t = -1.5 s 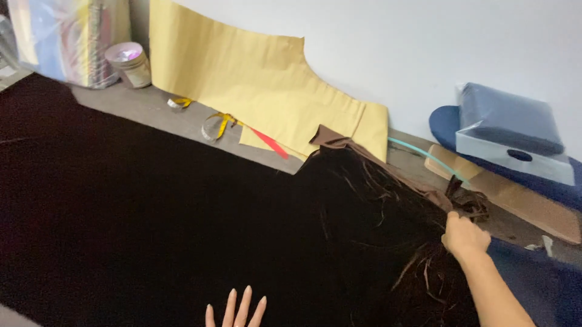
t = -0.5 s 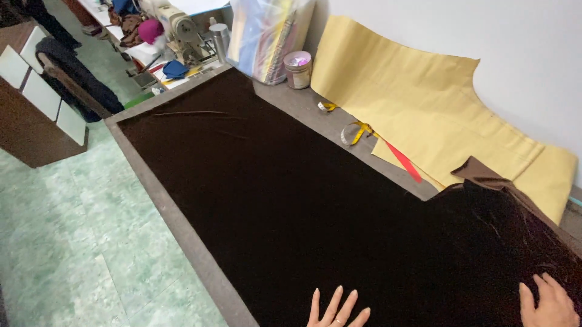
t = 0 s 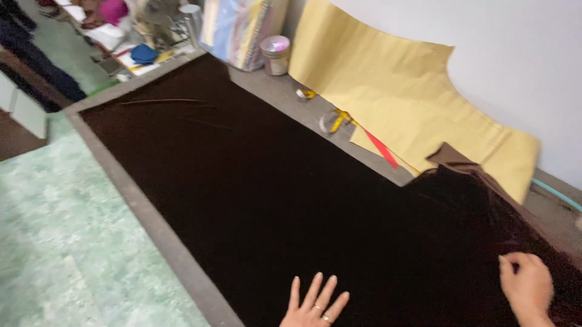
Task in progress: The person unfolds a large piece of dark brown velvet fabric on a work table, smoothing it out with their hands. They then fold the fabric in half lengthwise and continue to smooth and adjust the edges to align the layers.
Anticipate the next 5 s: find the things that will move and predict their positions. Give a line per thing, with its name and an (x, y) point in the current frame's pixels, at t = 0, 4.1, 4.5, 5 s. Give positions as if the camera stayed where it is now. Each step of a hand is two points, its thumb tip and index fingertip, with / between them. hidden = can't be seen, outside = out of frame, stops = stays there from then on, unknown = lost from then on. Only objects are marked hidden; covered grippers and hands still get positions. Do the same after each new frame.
dark brown velvet fabric: (305, 223) (316, 216) (323, 225) (347, 234)
left hand: outside/(349, 291) (360, 316)/(350, 292) outside/(355, 289) outside/(359, 296)
right hand: (503, 258)/(505, 261) (419, 189)/(420, 177) (405, 217)/(411, 202) (524, 305)/(514, 296)

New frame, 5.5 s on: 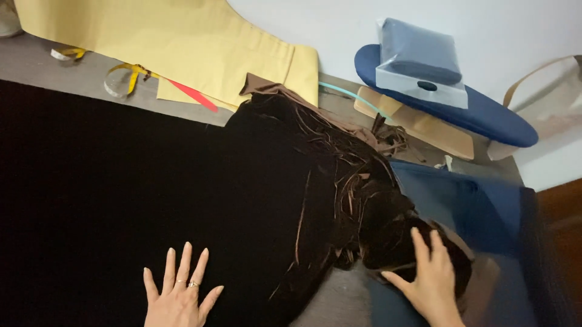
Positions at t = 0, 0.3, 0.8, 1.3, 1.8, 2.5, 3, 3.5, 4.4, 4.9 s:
dark brown velvet fabric: (177, 209) (176, 209) (176, 209) (180, 210) (170, 214) (174, 222) (206, 226) (232, 223) (183, 219) (181, 229)
left hand: (221, 289)/(205, 250) (221, 290)/(204, 250) (221, 288)/(205, 249) (221, 289)/(205, 249) (221, 289)/(205, 250) (222, 291)/(208, 253) outside/(301, 297) outside/(316, 296) outside (260, 323)/(253, 292)
right hand: (385, 272)/(415, 229) (455, 219)/(443, 207) (409, 241)/(423, 220) (476, 206)/(469, 204) (387, 266)/(374, 246) outside (471, 260)/(461, 261) (454, 267)/(464, 244) outside outside

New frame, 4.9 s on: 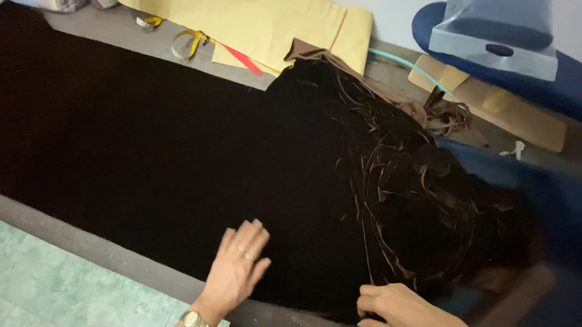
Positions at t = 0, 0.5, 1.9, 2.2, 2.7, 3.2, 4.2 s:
dark brown velvet fabric: (209, 168) (202, 172) (244, 140) (244, 140) (244, 140) (244, 140) (76, 88)
left hand: (267, 262)/(264, 235) (268, 267)/(256, 229) (105, 239)/(68, 211) outside outside outside (14, 11)/(26, 9)
right hand: (354, 323)/(368, 325) (344, 314)/(355, 318) (225, 196)/(230, 171) (145, 184)/(155, 160) (115, 149)/(124, 127) (123, 139)/(130, 119) (127, 141)/(140, 129)

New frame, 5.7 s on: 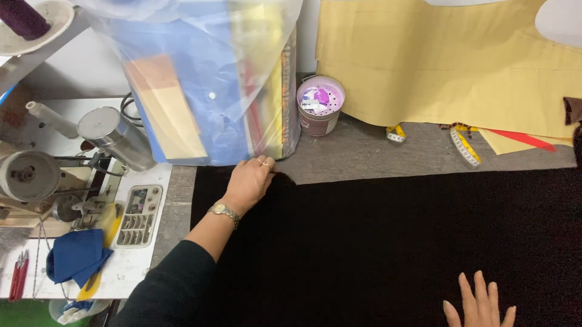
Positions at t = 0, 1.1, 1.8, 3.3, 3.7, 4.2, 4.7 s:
dark brown velvet fabric: (400, 254) (396, 257) (399, 258) (392, 263) (385, 281) (390, 307) (398, 263)
left hand: (270, 175)/(269, 171) (280, 183)/(282, 172) (280, 182)/(281, 179) (196, 181)/(182, 179) (209, 240)/(203, 224) (205, 277)/(187, 295) outside/(257, 319)
right hand: (445, 302)/(462, 277) (445, 300)/(462, 275) (446, 302)/(463, 276) (447, 302)/(463, 277) (449, 305)/(465, 278) outside/(404, 311) outside

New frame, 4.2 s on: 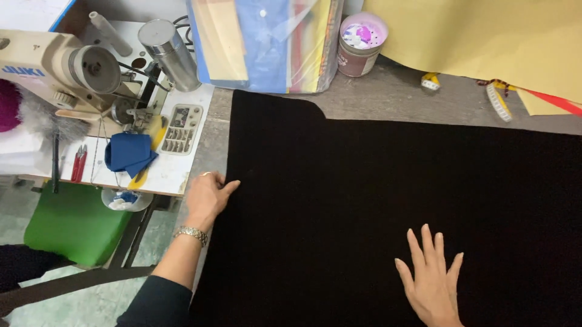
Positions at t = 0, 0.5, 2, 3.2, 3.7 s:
left hand: (238, 182)/(222, 192) (296, 249)/(284, 211) (293, 207)/(283, 173) (319, 139)/(319, 127) (317, 144)/(317, 134)
right hand: (399, 262)/(412, 232) (397, 278)/(410, 246) (379, 246)/(391, 216) (407, 117)/(397, 119) (435, 123)/(420, 124)

